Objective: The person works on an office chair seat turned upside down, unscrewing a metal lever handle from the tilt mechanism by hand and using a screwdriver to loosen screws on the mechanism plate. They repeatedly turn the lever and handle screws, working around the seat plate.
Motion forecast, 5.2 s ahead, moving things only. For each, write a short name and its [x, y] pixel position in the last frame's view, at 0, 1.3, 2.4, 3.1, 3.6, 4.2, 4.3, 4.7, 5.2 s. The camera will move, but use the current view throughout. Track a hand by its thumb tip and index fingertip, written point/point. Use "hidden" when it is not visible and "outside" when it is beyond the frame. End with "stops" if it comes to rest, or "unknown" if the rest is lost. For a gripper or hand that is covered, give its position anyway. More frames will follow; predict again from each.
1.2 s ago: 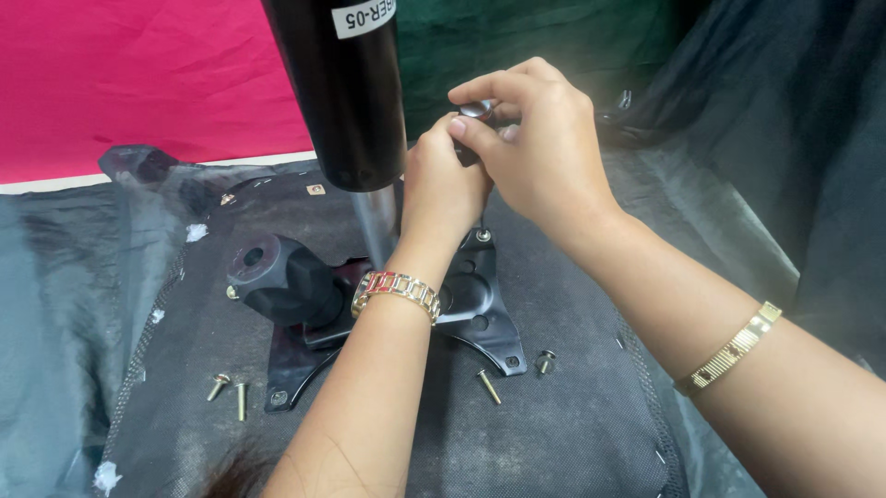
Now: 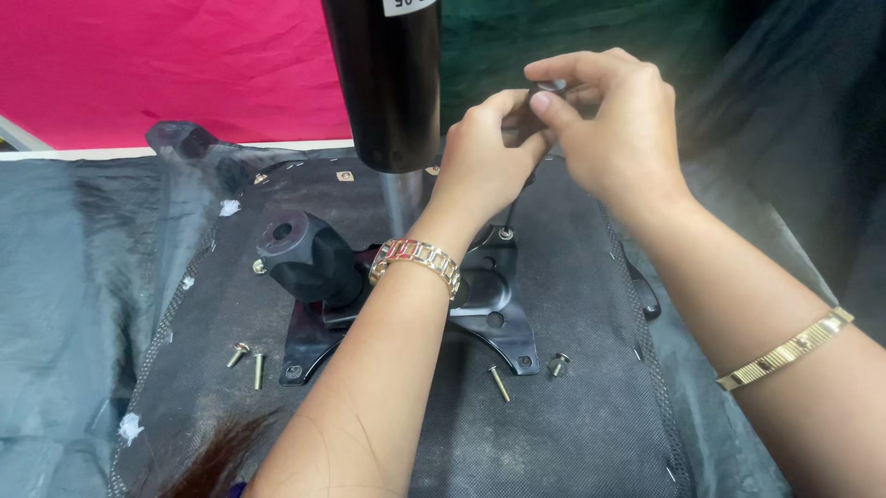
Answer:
dark-handled screwdriver: [532, 136] [542, 159] [542, 158] [538, 161] [547, 155] [542, 155] [542, 147] [537, 138] [543, 136]
left hand: [554, 131]/[541, 100] [498, 223]/[503, 180] [357, 124]/[397, 142] [404, 235]/[425, 229] [547, 195]/[521, 108] [557, 152]/[551, 123] [566, 147]/[551, 125] [560, 140]/[543, 111] [565, 142]/[542, 123]
right hand: [538, 101]/[537, 67] [543, 127]/[551, 84] [547, 123]/[548, 82] [533, 122]/[536, 88] [545, 120]/[547, 87] [536, 116]/[546, 83] [544, 112]/[549, 84] [548, 100]/[545, 78] [552, 110]/[547, 76]

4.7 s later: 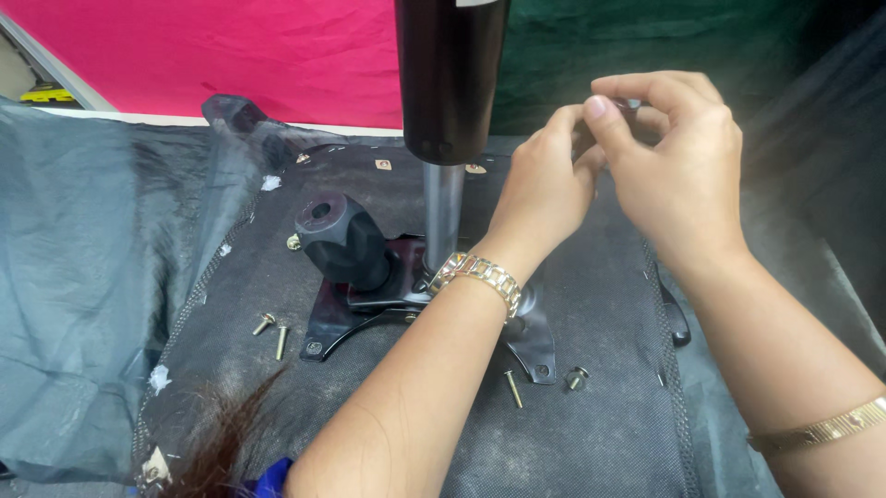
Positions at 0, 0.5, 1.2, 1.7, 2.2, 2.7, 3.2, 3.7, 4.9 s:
dark-handled screwdriver: [584, 141] [591, 140] [586, 139] [576, 143] [578, 150] [579, 158] [566, 156] [566, 152] [570, 149]
left hand: [608, 146]/[593, 115] [613, 149]/[591, 127] [610, 152]/[584, 124] [605, 152]/[580, 131] [607, 155]/[584, 132] [621, 155]/[596, 119] [595, 154]/[586, 122] [601, 147]/[580, 131] [606, 156]/[577, 137]
right hand: [602, 103]/[602, 81] [605, 114]/[604, 80] [600, 106]/[597, 78] [587, 110]/[583, 81] [576, 116]/[577, 94] [574, 122]/[577, 103] [568, 119]/[578, 94] [570, 119]/[579, 89] [571, 116]/[586, 97]

